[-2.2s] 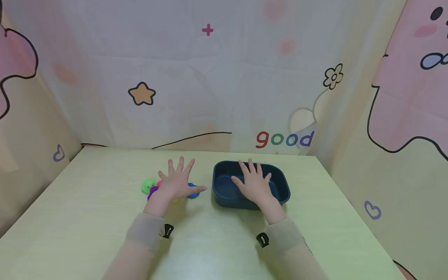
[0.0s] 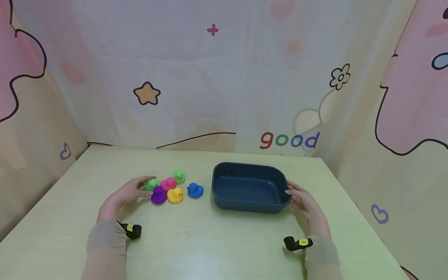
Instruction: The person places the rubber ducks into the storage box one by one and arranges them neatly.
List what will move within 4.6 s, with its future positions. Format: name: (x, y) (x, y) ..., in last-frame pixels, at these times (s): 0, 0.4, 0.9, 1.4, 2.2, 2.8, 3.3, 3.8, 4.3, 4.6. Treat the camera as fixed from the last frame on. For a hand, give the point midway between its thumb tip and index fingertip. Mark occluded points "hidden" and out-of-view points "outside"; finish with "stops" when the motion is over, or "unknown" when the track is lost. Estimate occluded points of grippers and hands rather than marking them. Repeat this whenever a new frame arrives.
green rubber duck: (152, 185) (152, 185) (153, 185) (151, 182) (148, 175) (156, 171) (172, 168) (200, 161) (244, 166) (257, 171)
left hand: (164, 182) (163, 182) (163, 183) (162, 179) (159, 171) (166, 169) (180, 165) (204, 158) (245, 163) (259, 168)

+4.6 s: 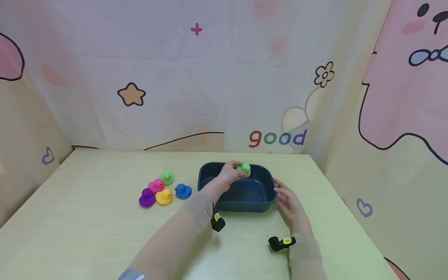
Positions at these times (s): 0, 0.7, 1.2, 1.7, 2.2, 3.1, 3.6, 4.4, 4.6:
green rubber duck: (245, 170) (254, 180) (255, 184) stops
left hand: (247, 167) (255, 178) (256, 182) (250, 180) (227, 171) (174, 172) (154, 175) (157, 189) (156, 190)

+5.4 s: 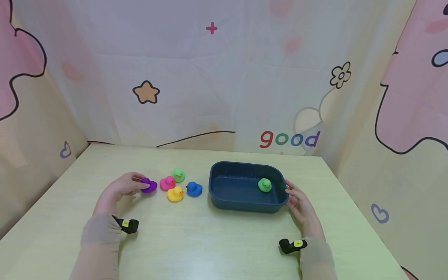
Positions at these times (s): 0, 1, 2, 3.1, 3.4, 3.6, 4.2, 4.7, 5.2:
purple rubber duck: (148, 186) (151, 186) (151, 186) (147, 177) (146, 176) (146, 177) (150, 168) (171, 159) (205, 155)
left hand: (156, 180) (157, 183) (159, 183) (157, 175) (156, 174) (156, 174) (160, 165) (179, 156) (210, 153)

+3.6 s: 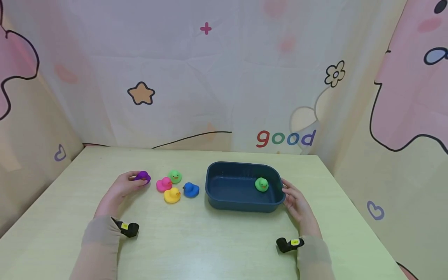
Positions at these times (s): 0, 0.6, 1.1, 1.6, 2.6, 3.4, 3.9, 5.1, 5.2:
purple rubber duck: (143, 178) (146, 170) (167, 160) (201, 155) (246, 172) (250, 183) (249, 184) stops
left hand: (153, 175) (157, 166) (176, 157) (206, 154) (250, 170) (253, 181) (250, 183) (212, 165) (205, 164)

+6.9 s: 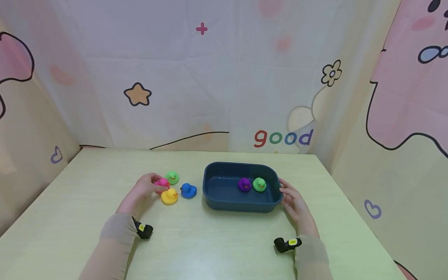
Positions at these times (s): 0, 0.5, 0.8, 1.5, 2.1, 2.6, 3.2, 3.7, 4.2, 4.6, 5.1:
pink rubber duck: (162, 184) (159, 184) (158, 184) (158, 185) (158, 185) (155, 178) (155, 175) (155, 171) (164, 168) (181, 162) (207, 158)
left hand: (172, 182) (169, 181) (165, 182) (165, 182) (167, 183) (164, 177) (165, 172) (164, 168) (171, 165) (187, 160) (213, 156)

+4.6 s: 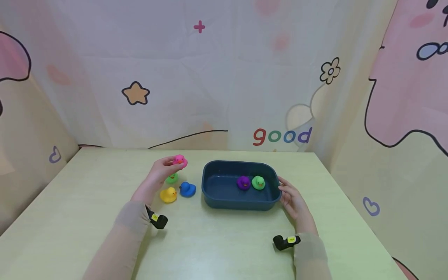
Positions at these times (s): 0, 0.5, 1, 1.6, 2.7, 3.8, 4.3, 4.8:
pink rubber duck: (180, 161) (206, 157) (226, 164) (231, 173) (230, 180) stops
left hand: (185, 159) (211, 155) (231, 161) (235, 171) (232, 180) (200, 164) (182, 172) (178, 183)

